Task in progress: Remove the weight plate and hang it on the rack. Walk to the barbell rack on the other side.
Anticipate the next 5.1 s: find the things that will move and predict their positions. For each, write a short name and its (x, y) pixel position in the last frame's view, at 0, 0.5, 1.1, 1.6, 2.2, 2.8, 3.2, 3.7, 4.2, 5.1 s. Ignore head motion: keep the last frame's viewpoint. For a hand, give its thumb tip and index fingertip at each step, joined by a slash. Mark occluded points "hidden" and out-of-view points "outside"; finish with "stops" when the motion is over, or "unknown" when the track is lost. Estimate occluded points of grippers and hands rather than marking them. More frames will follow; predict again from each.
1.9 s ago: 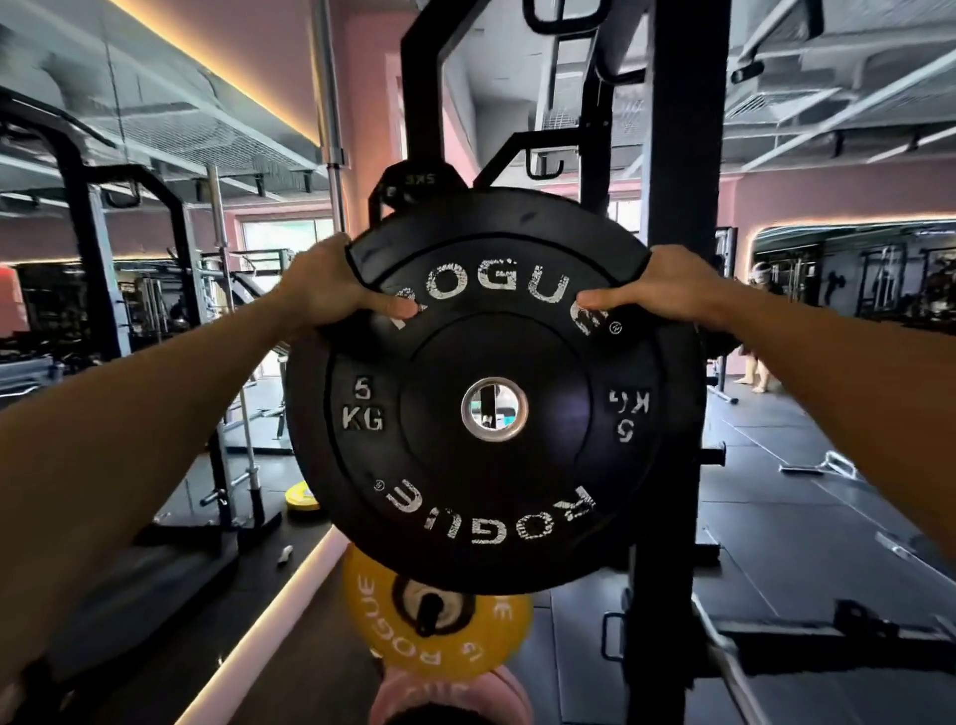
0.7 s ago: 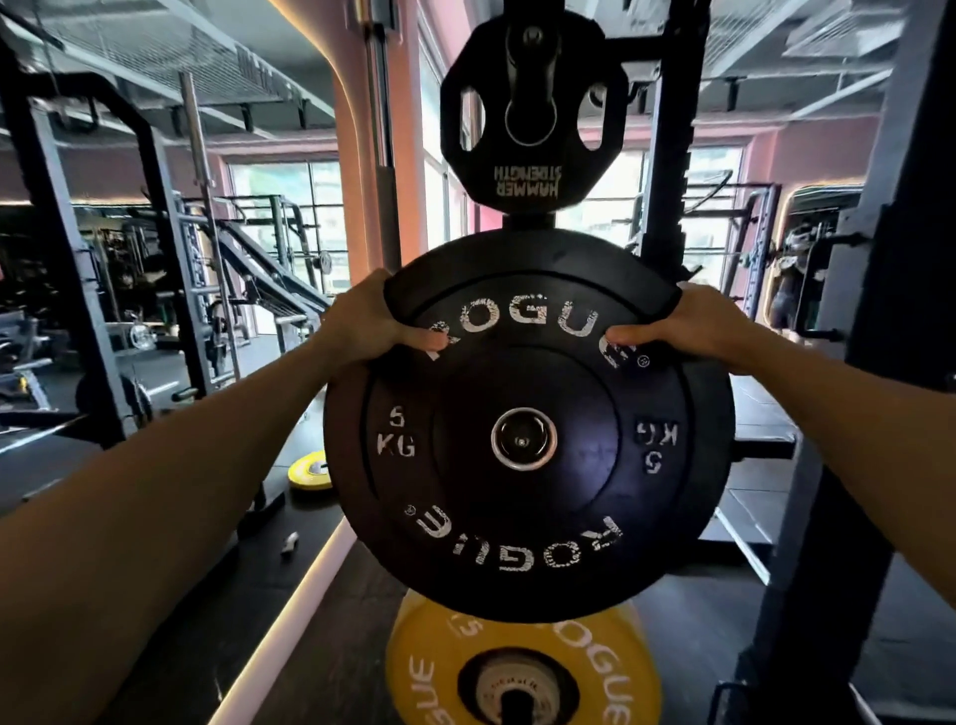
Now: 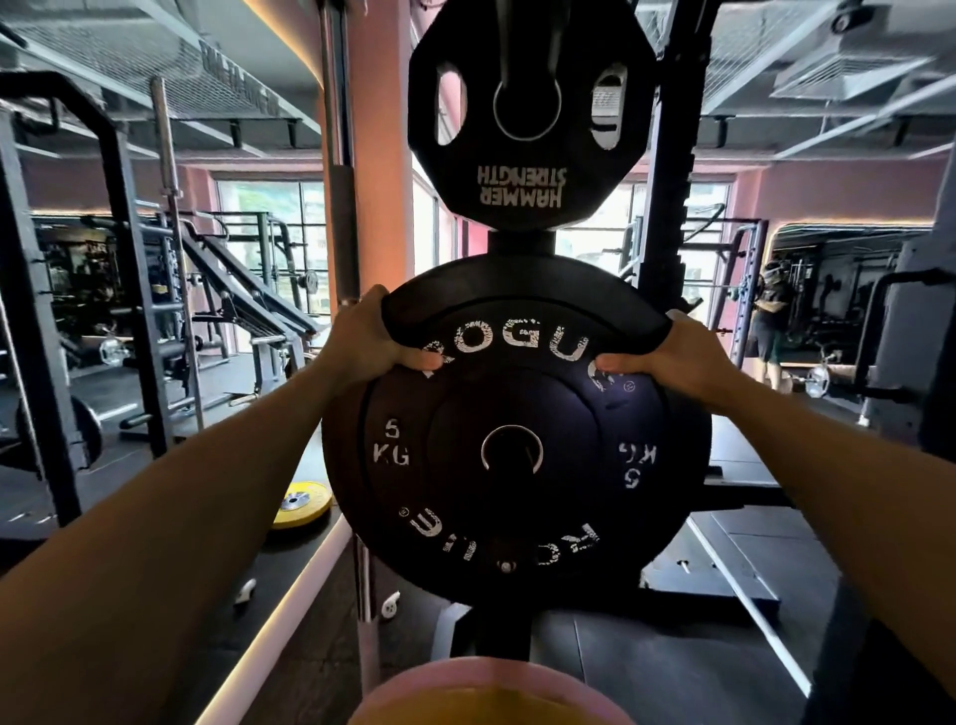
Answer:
left hand: (447, 368)/(399, 321) (444, 364)/(395, 312) (440, 455)/(417, 412) outside unknown
right hand: (598, 365)/(631, 340) (588, 361)/(631, 335) (661, 446)/(681, 423) unknown

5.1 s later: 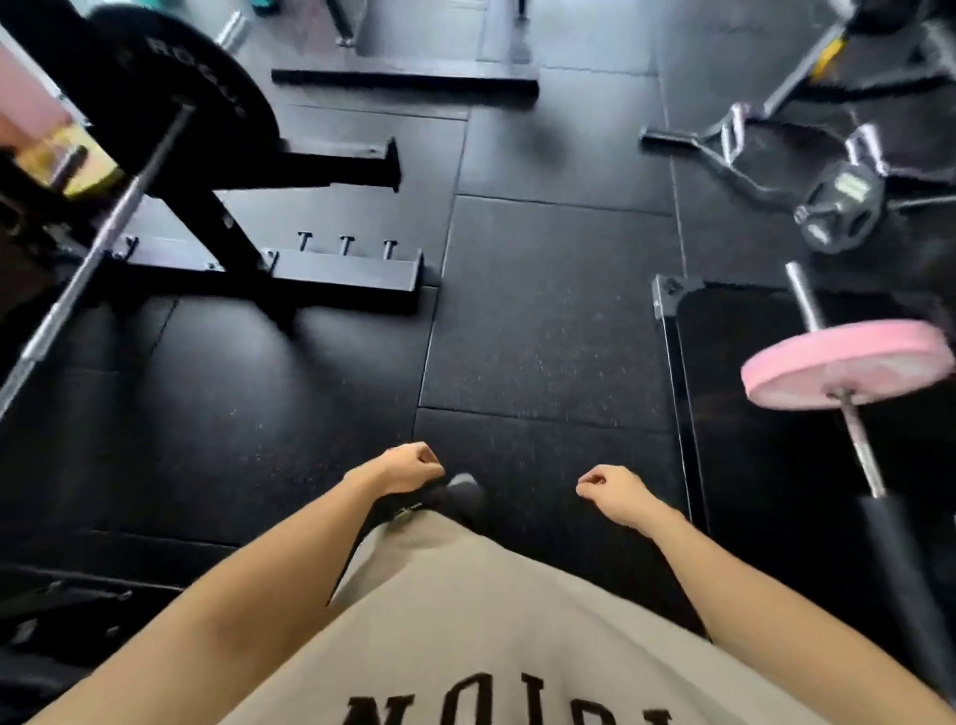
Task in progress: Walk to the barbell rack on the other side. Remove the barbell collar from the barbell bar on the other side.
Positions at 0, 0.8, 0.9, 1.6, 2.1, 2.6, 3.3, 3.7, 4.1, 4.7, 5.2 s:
left hand: (443, 466)/(436, 466) (498, 180)/(490, 189) (504, 159)/(496, 170) (467, 19)/(462, 32) outside outside outside outside outside outside outside
right hand: (578, 479)/(577, 481) (576, 195)/(579, 201) (579, 169)/(581, 176) (541, 12)/(542, 20) outside outside outside outside outside outside outside

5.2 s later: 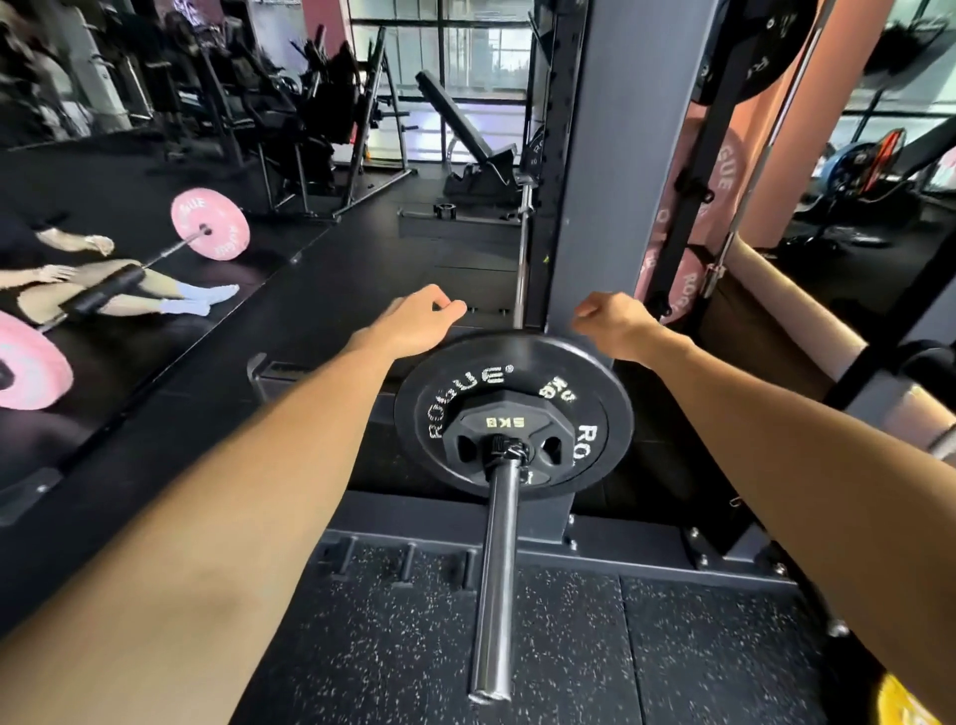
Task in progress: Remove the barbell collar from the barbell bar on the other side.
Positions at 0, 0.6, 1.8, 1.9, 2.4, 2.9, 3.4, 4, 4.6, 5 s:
black barbell collar: (506, 453) (506, 453) (509, 455) (509, 454) (505, 452) (508, 453) (506, 457) (508, 456) (509, 481) (502, 572)
left hand: (462, 308)/(452, 317) (459, 461)/(457, 470) (482, 448)/(489, 453) (485, 446)/(490, 451) (492, 441)/(492, 452) (503, 440)/(494, 449) (502, 440)/(492, 452) (503, 442)/(492, 451) (499, 470)/(485, 484) (488, 560)/(480, 585)
right hand: (578, 329)/(574, 332) (530, 466)/(529, 458) (530, 472)/(533, 493) (531, 464)/(529, 489) (505, 437)/(526, 442) (513, 438)/(521, 446) (514, 437)/(525, 466) (531, 438)/(529, 467) (545, 470)/(536, 509) (543, 553)/(534, 604)

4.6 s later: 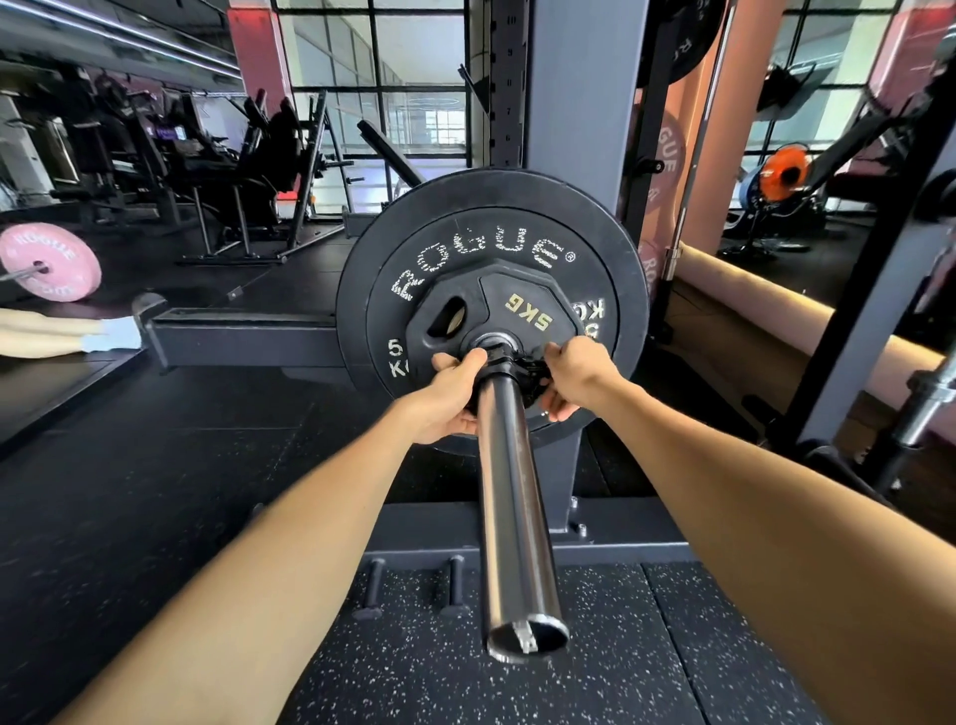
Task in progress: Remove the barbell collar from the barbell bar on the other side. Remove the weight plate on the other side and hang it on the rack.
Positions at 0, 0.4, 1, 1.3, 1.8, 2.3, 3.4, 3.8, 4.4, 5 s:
black barbell collar: (503, 371) (516, 459) (530, 639) (541, 660) (430, 520) (222, 274) (281, 303) stops
left hand: (489, 351)/(471, 374) (492, 434)/(484, 473) (517, 604)/(484, 633) (526, 632)/(483, 584) (399, 496)/(354, 430) (198, 289)/(135, 218) (283, 314)/(254, 290) (274, 319)/(232, 271) (251, 338)/(217, 296) (447, 329)/(417, 287)
right hand: (552, 345)/(547, 399) (576, 415)/(574, 495) (626, 561)/(636, 666) (644, 595)/(667, 717) (534, 427)/(541, 510) (283, 243)/(294, 261) (319, 286)/(319, 288) (314, 292)/(311, 288) (279, 344)/(307, 317) (552, 340)/(581, 323)

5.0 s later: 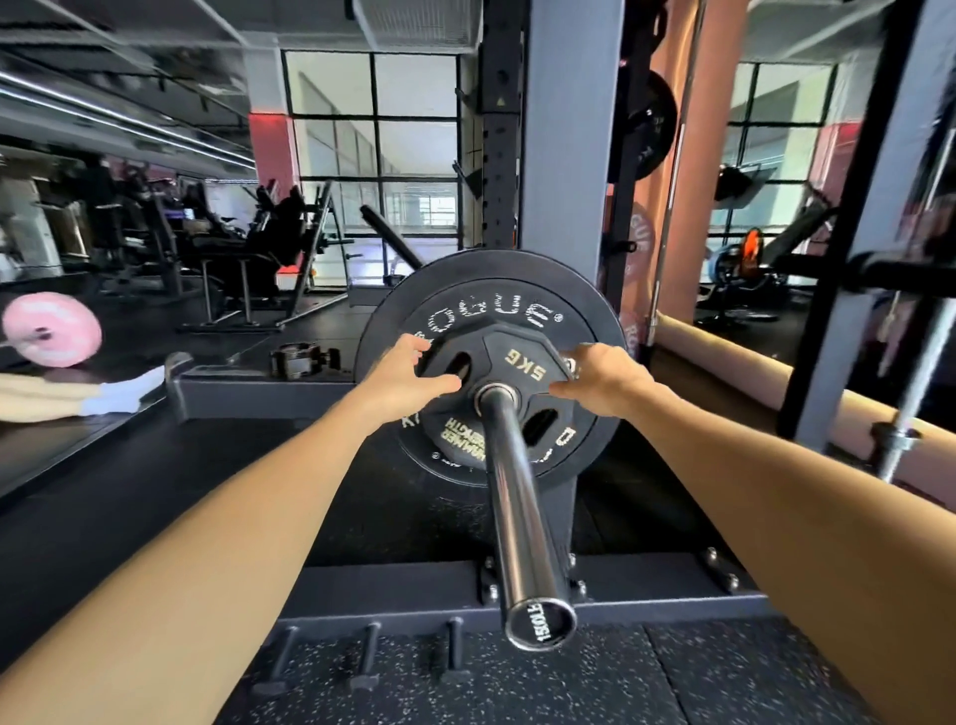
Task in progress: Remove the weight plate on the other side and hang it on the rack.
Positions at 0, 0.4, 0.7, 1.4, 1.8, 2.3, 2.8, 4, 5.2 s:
black Hammer Strength 5 kg plate: (494, 398) (495, 399) (495, 400) (497, 409) (506, 448) (530, 561) (541, 633) outside outside
left hand: (458, 376)/(430, 342) (449, 377)/(435, 343) (441, 379)/(424, 352) (440, 400)/(426, 380) (431, 448)/(424, 428) (410, 572)/(408, 540) (391, 616)/(395, 599) outside outside
right hand: (547, 386)/(571, 373) (547, 401)/(571, 382) (551, 405)/(572, 382) (557, 389)/(556, 378) (579, 424)/(575, 416) (643, 531)/(633, 503) (689, 601)/(675, 575) outside outside

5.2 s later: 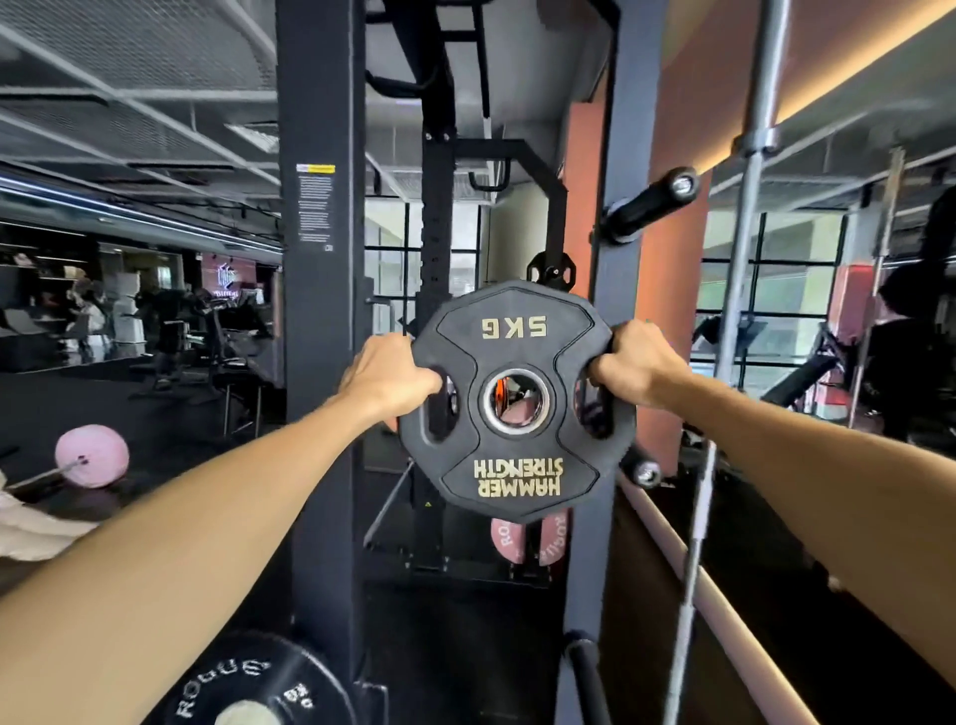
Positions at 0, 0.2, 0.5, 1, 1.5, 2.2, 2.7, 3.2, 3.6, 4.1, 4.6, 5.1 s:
black Hammer Strength 5 kg plate: (515, 401) (616, 395) (682, 345) (705, 199) (682, 189) (630, 222) stops
left hand: (446, 385)/(433, 384) (535, 377)/(519, 380) (589, 326)/(575, 329) (612, 179)/(593, 185) (600, 172)/(587, 174) (576, 210)/(563, 210) (576, 202)/(561, 207) (582, 301)/(564, 308) (548, 341)/(528, 329) (316, 351)/(307, 339) (115, 345)/(126, 333) (162, 378)/(170, 364)
right hand: (610, 368)/(615, 374) (710, 364)/(711, 374) (774, 313)/(768, 327) (806, 167)/(798, 184) (765, 164)/(762, 176) (687, 205)/(683, 211) (680, 206)/(676, 215) (667, 301)/(678, 310) (630, 342)/(634, 332) (434, 359)/(454, 348) (248, 359)/(290, 342) (267, 393)/(299, 383)

